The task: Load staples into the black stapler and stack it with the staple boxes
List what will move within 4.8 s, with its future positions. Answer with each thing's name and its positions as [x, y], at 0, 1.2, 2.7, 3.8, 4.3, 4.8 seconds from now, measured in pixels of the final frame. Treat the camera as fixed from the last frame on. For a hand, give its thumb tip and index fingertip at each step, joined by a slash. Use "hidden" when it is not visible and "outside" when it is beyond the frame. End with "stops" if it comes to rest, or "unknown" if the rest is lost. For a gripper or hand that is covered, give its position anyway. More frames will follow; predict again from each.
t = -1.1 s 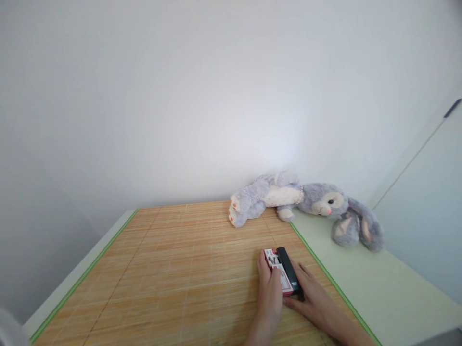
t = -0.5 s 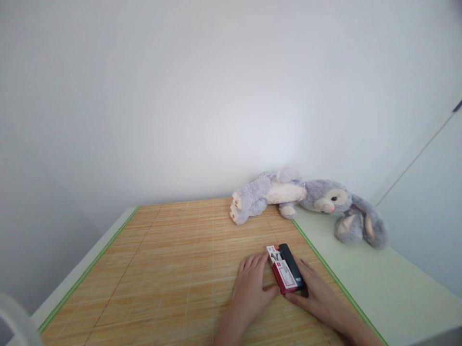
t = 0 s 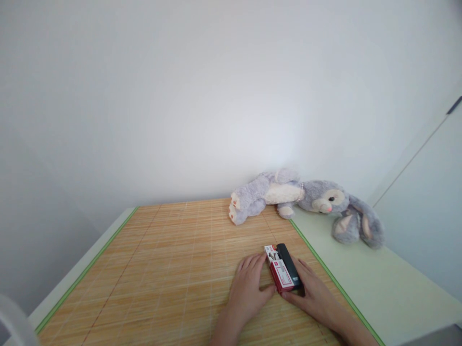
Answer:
left hand: [274, 290]/[270, 255] [209, 299]/[201, 272] stops
right hand: [286, 293]/[282, 256] [220, 298]/[227, 267] unknown

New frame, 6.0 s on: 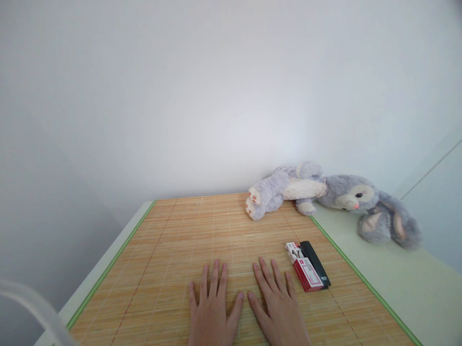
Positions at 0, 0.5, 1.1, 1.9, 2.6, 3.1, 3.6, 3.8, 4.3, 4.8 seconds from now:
black stapler: [315, 263] [315, 263] [315, 263] [287, 268] [255, 279] [265, 277] [264, 277] [264, 277] [265, 279] [269, 274]
small white box with black picture: [294, 251] [294, 251] [294, 251] [272, 253] [227, 267] [226, 262] stops
red and white staple box with gray picture: hidden hidden hidden hidden hidden [226, 299] [226, 299] [226, 299] [231, 302] [239, 311]
red-bordered white staple box: [310, 272] [310, 272] [310, 272] [276, 273] [228, 293] [197, 273] [193, 268] [192, 266] stops
red-bordered white staple box: hidden hidden hidden hidden hidden hidden hidden [186, 305] [173, 302] [173, 302]
left hand: [236, 294]/[227, 267] [236, 294]/[227, 267] [236, 294]/[226, 266] [284, 278]/[265, 258] [235, 296]/[217, 269] [200, 272]/[193, 254] unknown

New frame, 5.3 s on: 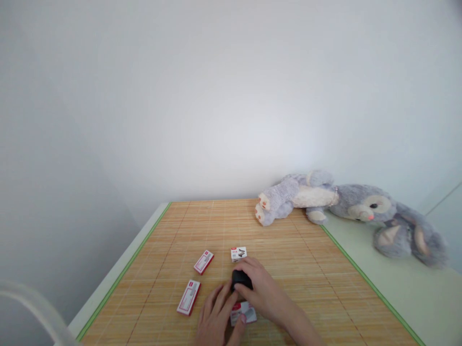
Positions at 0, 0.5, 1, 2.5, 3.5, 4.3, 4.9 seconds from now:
black stapler: [243, 281] [252, 273] [256, 274] stops
red and white staple box with gray picture: [244, 313] [244, 313] [244, 313] [238, 307] [233, 302] [244, 303] [241, 301]
left hand: [237, 316]/[239, 289] [237, 309]/[234, 283] [232, 330]/[228, 304] [233, 319]/[231, 283] [227, 314]/[233, 299] [233, 318]/[236, 297] [238, 323]/[238, 287]
right hand: [242, 288]/[235, 278] [278, 265]/[274, 254] [282, 287]/[283, 294] [234, 277]/[234, 277] [243, 302]/[237, 305] [257, 313]/[250, 302] [287, 276]/[283, 256]

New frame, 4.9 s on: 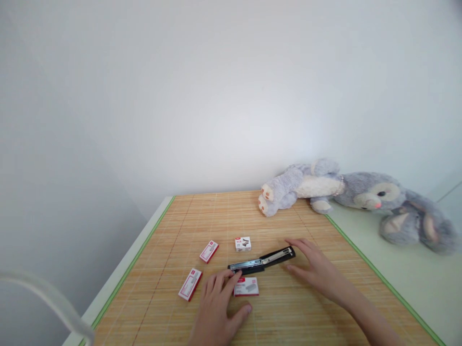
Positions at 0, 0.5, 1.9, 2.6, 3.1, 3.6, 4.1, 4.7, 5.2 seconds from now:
black stapler: [261, 262] [250, 264] [261, 256] [261, 256] [234, 260] [204, 262] [197, 263] stops
small white box with black picture: [243, 244] [243, 244] [242, 244] [215, 251] [215, 251] [196, 250] [192, 248] stops
red and white staple box with gray picture: [246, 286] [246, 286] [206, 278] [206, 278] [208, 276] [192, 272] [184, 269] stops
red-bordered white staple box: [209, 252] [209, 252] [209, 252] [209, 252] [209, 252] [188, 248] [184, 247] stops
left hand: [243, 306]/[243, 273] [245, 300]/[241, 272] [209, 277]/[203, 254] [210, 276]/[205, 256] [208, 276]/[205, 255] [188, 274]/[187, 256] [182, 270]/[182, 254] [237, 287]/[242, 268] [247, 280]/[245, 254]
right hand: [291, 263]/[286, 244] [263, 258]/[263, 248] [254, 252]/[247, 237] [230, 247]/[230, 235] [231, 278]/[232, 261] [206, 287]/[208, 269] [197, 289]/[201, 260] [258, 279]/[255, 252] [265, 280]/[264, 254]

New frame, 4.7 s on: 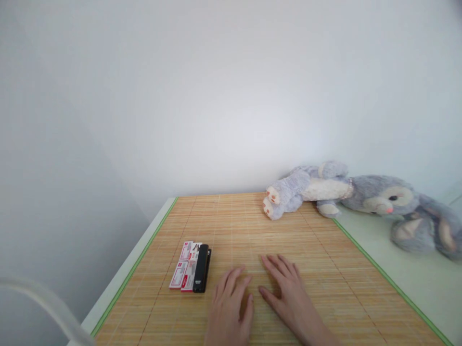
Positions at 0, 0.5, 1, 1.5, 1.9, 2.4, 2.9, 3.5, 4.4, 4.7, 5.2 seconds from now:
left hand: [243, 296]/[248, 275] [253, 287]/[250, 260] stops
right hand: [265, 287]/[261, 258] [272, 288]/[271, 260] stops

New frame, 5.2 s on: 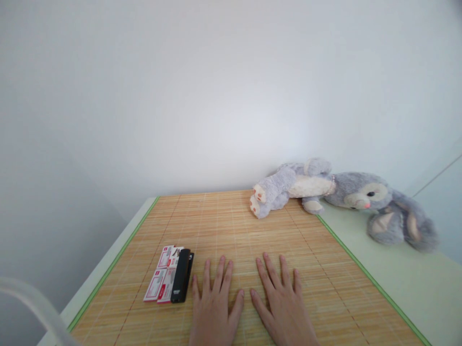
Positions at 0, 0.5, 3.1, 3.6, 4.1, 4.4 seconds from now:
black stapler: [182, 276] [182, 276] [183, 274] [231, 269] [240, 265] [255, 266]
right hand: [254, 290]/[257, 261] [253, 291]/[257, 261] [178, 275]/[192, 253] [238, 275]/[226, 264] [237, 271]/[230, 259] [281, 262]/[276, 248]

